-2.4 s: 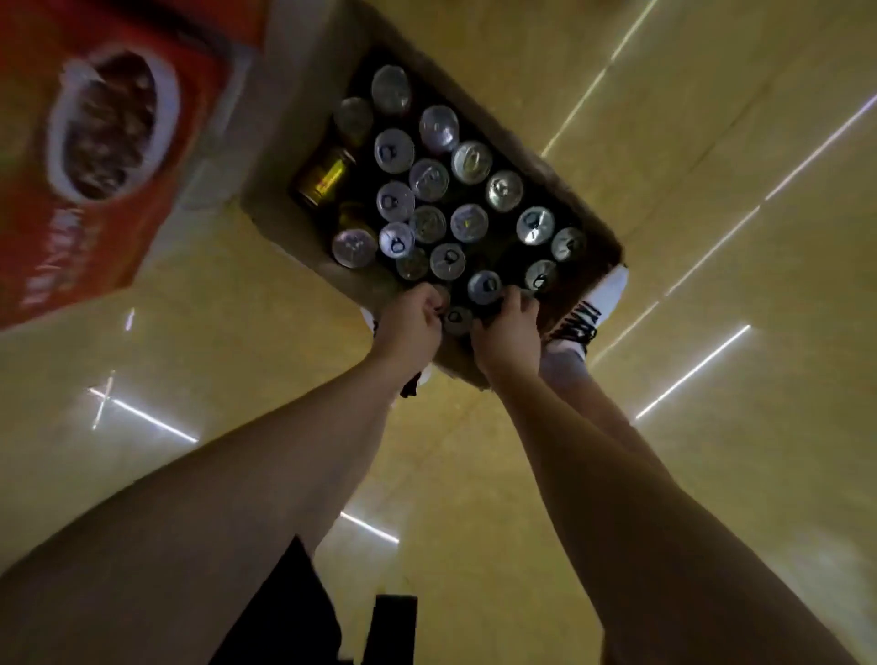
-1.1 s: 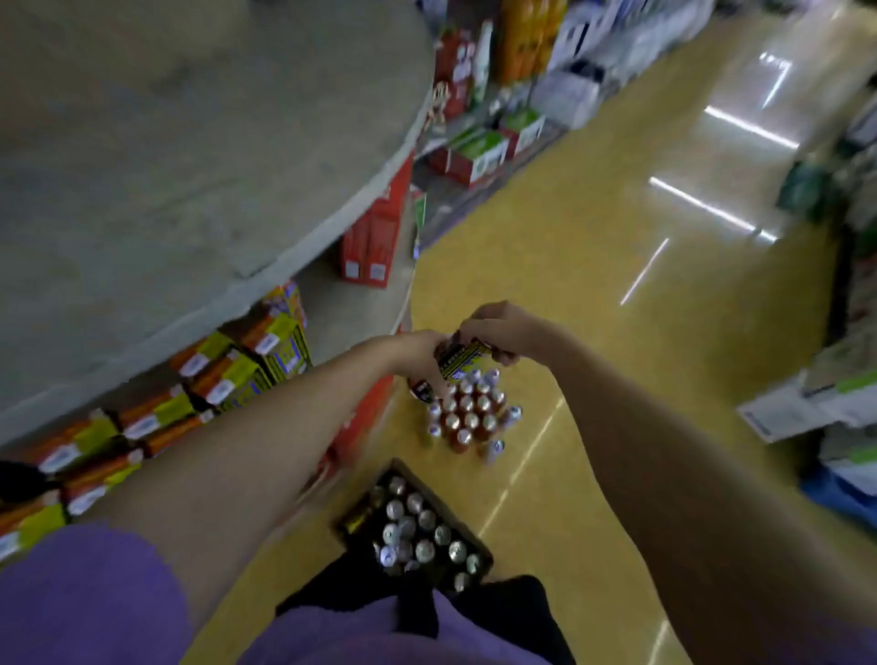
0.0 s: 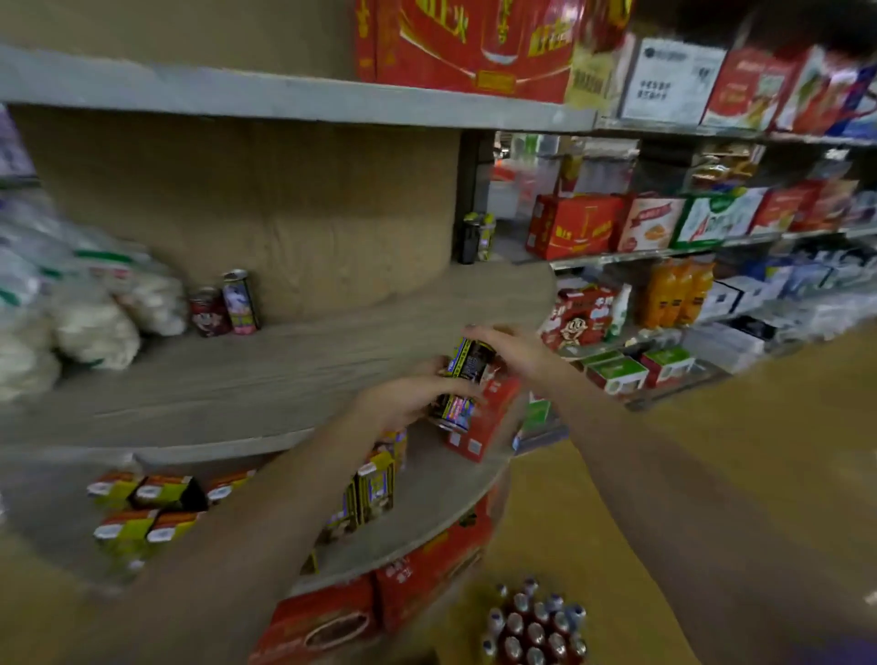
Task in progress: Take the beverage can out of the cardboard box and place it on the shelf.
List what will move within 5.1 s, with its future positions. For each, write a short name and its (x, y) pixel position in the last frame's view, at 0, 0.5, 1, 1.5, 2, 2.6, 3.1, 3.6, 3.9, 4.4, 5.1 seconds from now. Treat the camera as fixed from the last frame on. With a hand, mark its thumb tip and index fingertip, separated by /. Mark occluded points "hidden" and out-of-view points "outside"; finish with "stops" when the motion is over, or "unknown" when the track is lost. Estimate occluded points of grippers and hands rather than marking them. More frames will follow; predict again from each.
tall black can with colourful label: (462, 384) (335, 374) (192, 370) (189, 334) (220, 319) (236, 311) stops
left hand: (483, 402)/(482, 387) (344, 404)/(331, 377) (196, 399)/(213, 384) (202, 360)/(200, 340) (234, 348)/(226, 324) (247, 336)/(228, 322) (246, 335)/(230, 320) (207, 340)/(204, 341) (225, 363)/(229, 365) (342, 474)/(340, 475) outside
right hand: (456, 331)/(464, 343) (319, 317)/(348, 340) (178, 342)/(195, 343) (157, 318)/(178, 310) (196, 312)/(222, 307) (220, 305)/(231, 298) (218, 303)/(234, 298) (237, 323)/(244, 323) (269, 361)/(261, 356) (374, 503)/(361, 501) outside

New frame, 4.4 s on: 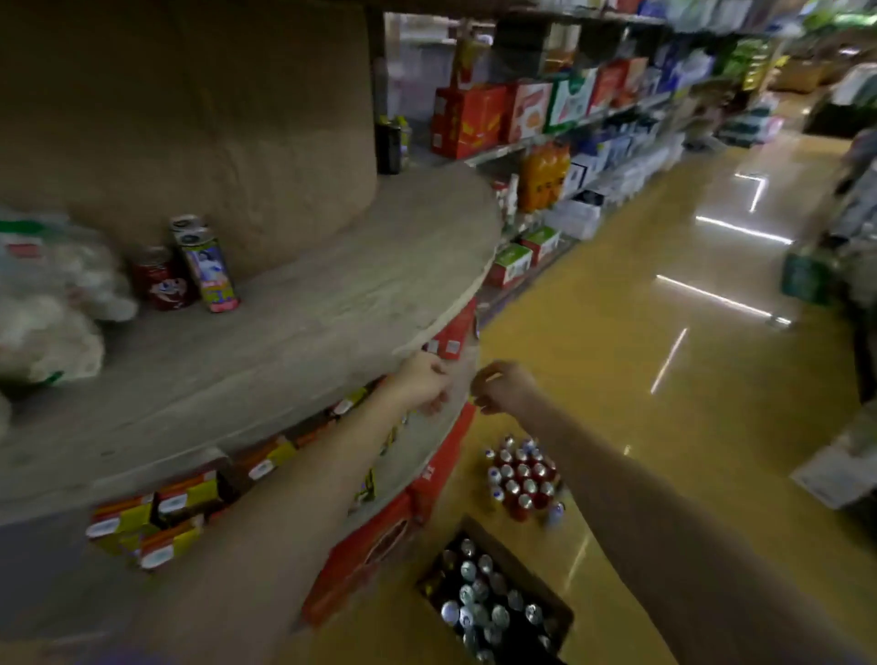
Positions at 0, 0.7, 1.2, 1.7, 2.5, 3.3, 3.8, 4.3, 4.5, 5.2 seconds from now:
tall black can with colourful label: (533, 614) (533, 614) (533, 614) (533, 614) (530, 614) (526, 467) (552, 368) (597, 304) (619, 298) (544, 294)
left hand: (446, 379)/(447, 381) (591, 499)/(596, 508) (560, 584)/(558, 591) (524, 605)/(526, 611) (503, 615)/(502, 615) (524, 498)/(515, 469) (551, 407)/(544, 384) (607, 327)/(589, 316) (632, 317)/(607, 311) (549, 324)/(533, 303)
right hand: (483, 391)/(480, 392) (610, 530)/(614, 530) (595, 598)/(598, 600) (550, 617)/(546, 623) (526, 623)/(531, 606) (525, 465)/(529, 450) (542, 351)/(546, 341) (585, 262)/(580, 274) (601, 252)/(620, 272) (537, 295)/(548, 298)

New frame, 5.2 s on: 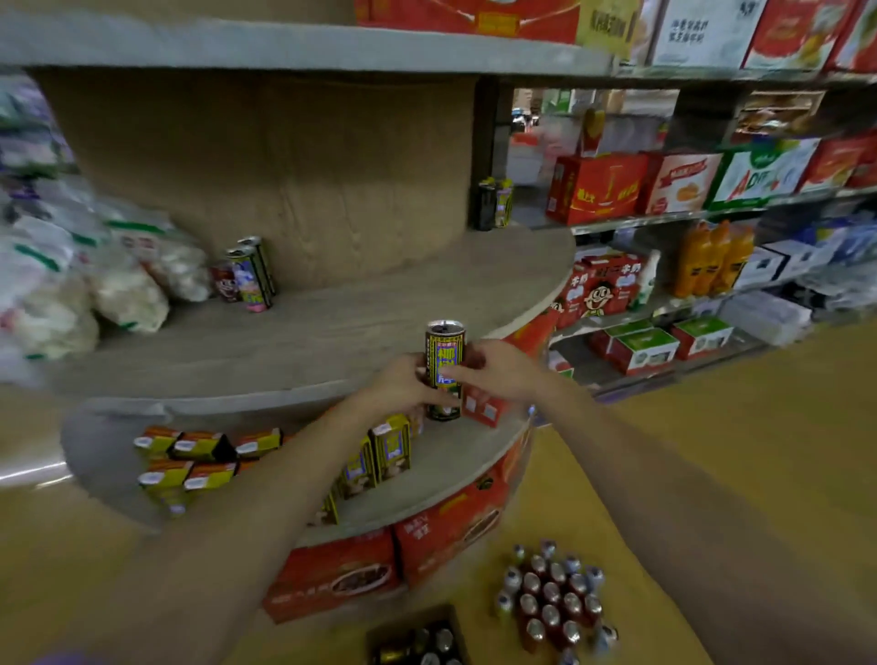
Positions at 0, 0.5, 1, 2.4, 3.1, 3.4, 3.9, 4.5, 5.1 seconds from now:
tall black can with colourful label: (444, 370) (293, 343) (230, 335) (241, 306) (259, 298) (262, 297) (262, 304) stops
left hand: (457, 406)/(451, 379) (289, 375)/(289, 347) (223, 357)/(221, 339) (220, 331)/(233, 307) (238, 311)/(244, 300) (238, 309)/(242, 304) (249, 336)/(237, 340) (320, 483)/(313, 488) (382, 655)/(372, 659)
right hand: (439, 369)/(459, 377) (277, 353)/(300, 338) (210, 339)/(236, 329) (212, 332)/(238, 318) (228, 324)/(264, 308) (228, 322)/(267, 306) (280, 337)/(289, 332) (354, 499)/(358, 498) outside

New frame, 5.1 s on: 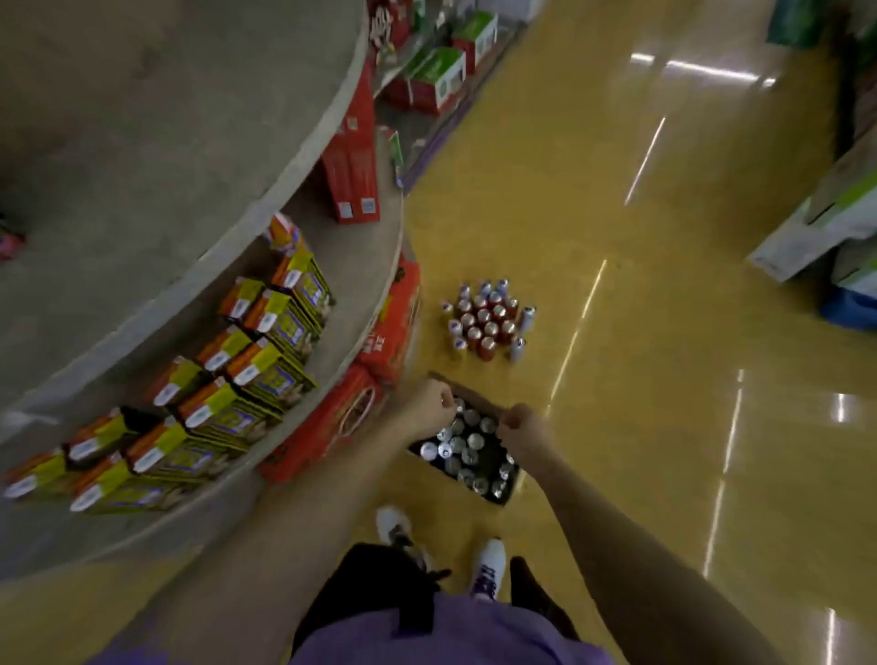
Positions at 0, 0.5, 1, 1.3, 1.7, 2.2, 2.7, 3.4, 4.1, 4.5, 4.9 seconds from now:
tall black can with colourful label: (504, 472) (504, 472) (504, 472) (505, 467) (506, 461) (508, 454) (493, 442) (436, 279) (392, 171) (284, 151) (71, 188)
left hand: (456, 405)/(450, 414) (463, 415)/(462, 418) (475, 445)/(476, 445) (490, 462)/(490, 458) (490, 467)/(491, 467) (483, 466)/(483, 467) (475, 451)/(474, 453) (457, 291)/(436, 279) (405, 172)/(417, 176) (330, 173)/(313, 153) (137, 208)/(106, 202)
right hand: (499, 426)/(502, 426) (509, 428)/(508, 425) (505, 450)/(505, 450) (505, 445)/(504, 440) (503, 457)/(504, 448) (506, 454)/(507, 446) (491, 436)/(496, 427) (426, 247)/(434, 245) (368, 110)/(414, 137) (226, 111)/(287, 106) outside/(19, 151)

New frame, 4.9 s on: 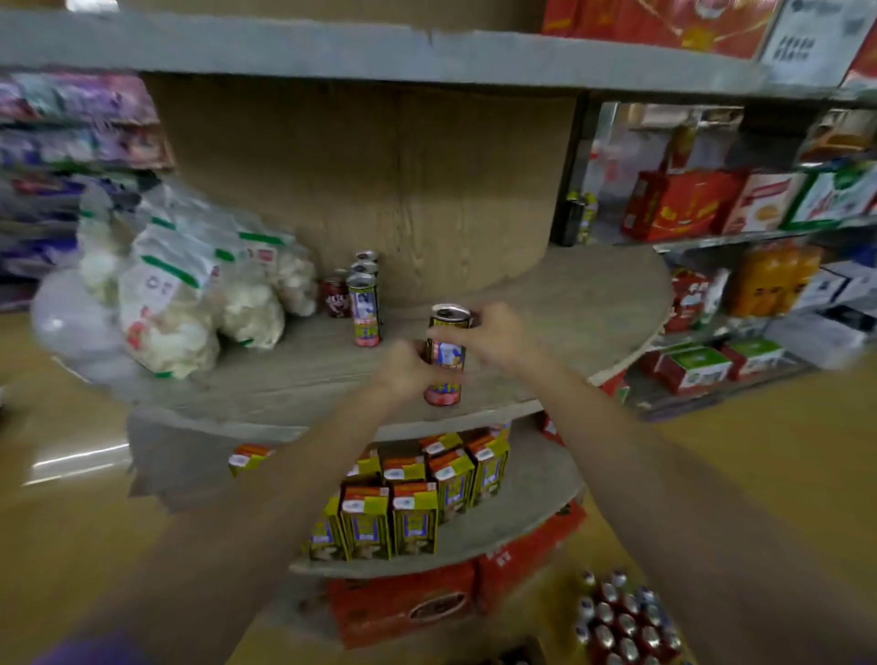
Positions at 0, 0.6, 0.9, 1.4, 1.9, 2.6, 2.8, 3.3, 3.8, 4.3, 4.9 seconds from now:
tall black can with colourful label: (447, 355) (355, 337) (363, 327) stops
left hand: (466, 382)/(452, 367) (370, 358)/(350, 351) (374, 352)/(359, 335) (380, 351)/(365, 331) (381, 360)/(376, 364) (606, 597)/(600, 591) (620, 647)/(618, 652) outside outside outside outside
right hand: (433, 331)/(443, 330) (332, 328)/(352, 318) (343, 325)/(359, 314) (348, 322)/(363, 308) (422, 350)/(420, 351) (632, 565)/(639, 574) (657, 634)/(664, 642) outside outside outside outside

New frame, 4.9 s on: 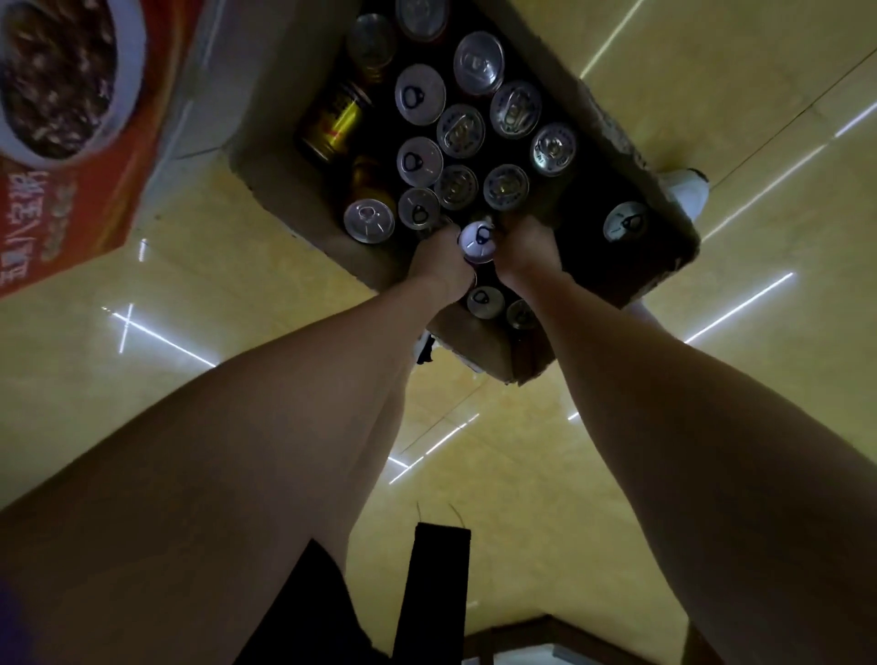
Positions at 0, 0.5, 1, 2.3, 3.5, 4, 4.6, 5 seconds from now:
tall black can with colourful label: (478, 243) (491, 207) hidden hidden hidden hidden hidden hidden
left hand: (457, 264)/(460, 249) (437, 298)/(448, 208) unknown
right hand: (501, 240)/(498, 240) (559, 233)/(549, 185) unknown

